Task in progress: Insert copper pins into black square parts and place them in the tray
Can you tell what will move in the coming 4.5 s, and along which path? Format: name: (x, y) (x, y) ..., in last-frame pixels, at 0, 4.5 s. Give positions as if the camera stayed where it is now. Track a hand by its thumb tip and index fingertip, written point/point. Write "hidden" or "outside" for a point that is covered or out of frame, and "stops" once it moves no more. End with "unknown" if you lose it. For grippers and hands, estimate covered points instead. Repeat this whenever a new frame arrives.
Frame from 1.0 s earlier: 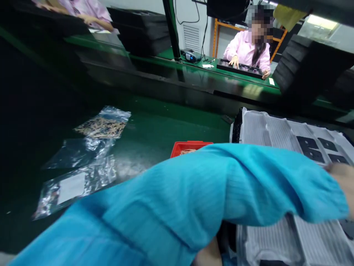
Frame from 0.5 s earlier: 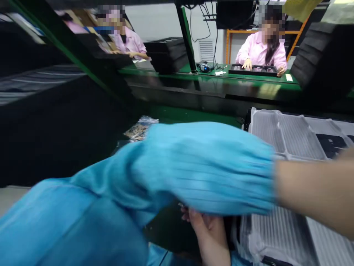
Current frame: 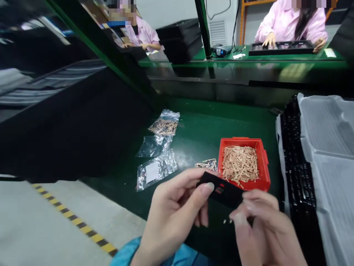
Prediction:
black square plastic part: (222, 190) (220, 200)
left hand: (213, 182)/(215, 176) (195, 192)/(210, 209)
right hand: (244, 212)/(242, 206) (246, 204)/(229, 205)

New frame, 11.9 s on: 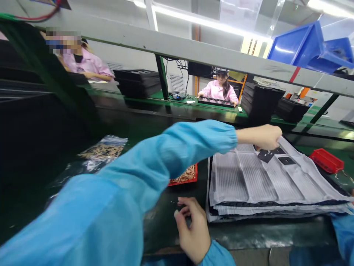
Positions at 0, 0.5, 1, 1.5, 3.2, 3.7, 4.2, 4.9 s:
black square plastic part: (267, 154) (169, 182) (164, 195) (158, 196) (145, 210) (148, 212) (160, 207) (165, 208)
left hand: (285, 145)/(280, 144) (143, 178)/(155, 173) (125, 191)/(139, 180) (122, 192)/(136, 180) (98, 197)/(107, 195) unknown
right hand: (174, 212)/(177, 202) (180, 198)/(184, 189) (143, 184)/(149, 171) (135, 183)/(136, 170) (117, 182)/(128, 172) (128, 186)/(116, 185) (130, 186)/(132, 190) (151, 191)/(131, 191)

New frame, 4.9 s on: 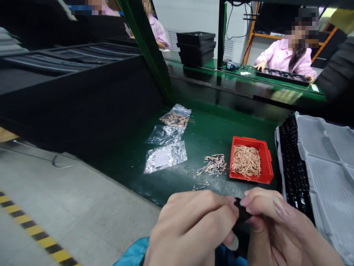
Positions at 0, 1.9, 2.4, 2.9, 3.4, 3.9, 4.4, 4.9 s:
black square plastic part: (241, 211) (244, 167) (232, 114) (244, 123) stops
thin bent copper pin strip: hidden hidden hidden hidden (209, 190) (218, 201) (200, 195) (184, 199)

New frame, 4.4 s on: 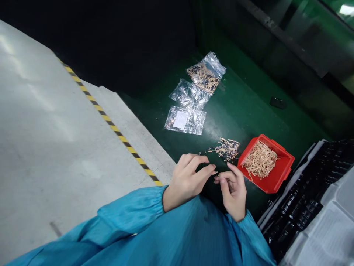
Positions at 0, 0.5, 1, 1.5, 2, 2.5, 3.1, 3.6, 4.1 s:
black square plastic part: hidden hidden hidden outside outside outside (232, 180) (231, 182) (229, 182)
thin bent copper pin strip: (206, 163) (193, 160) (191, 158) (192, 160) stops
left hand: (210, 169)/(216, 168) (216, 172)/(219, 178) (211, 162)/(220, 164) (263, 165)/(271, 161) unknown
right hand: (224, 178)/(226, 164) (218, 184)/(222, 168) (250, 193)/(282, 182) (248, 186)/(246, 177) unknown

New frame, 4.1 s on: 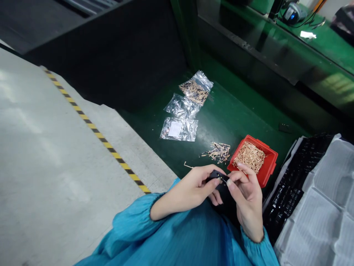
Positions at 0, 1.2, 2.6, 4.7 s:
black square plastic part: (220, 179) (220, 181) (205, 184) hidden
left hand: (227, 180)/(226, 178) (221, 171)/(222, 179) (193, 182)/(204, 182) (236, 98)/(235, 91)
right hand: (230, 180)/(238, 166) (227, 180)/(235, 166) (217, 178)/(209, 180) (92, 245)/(87, 232)

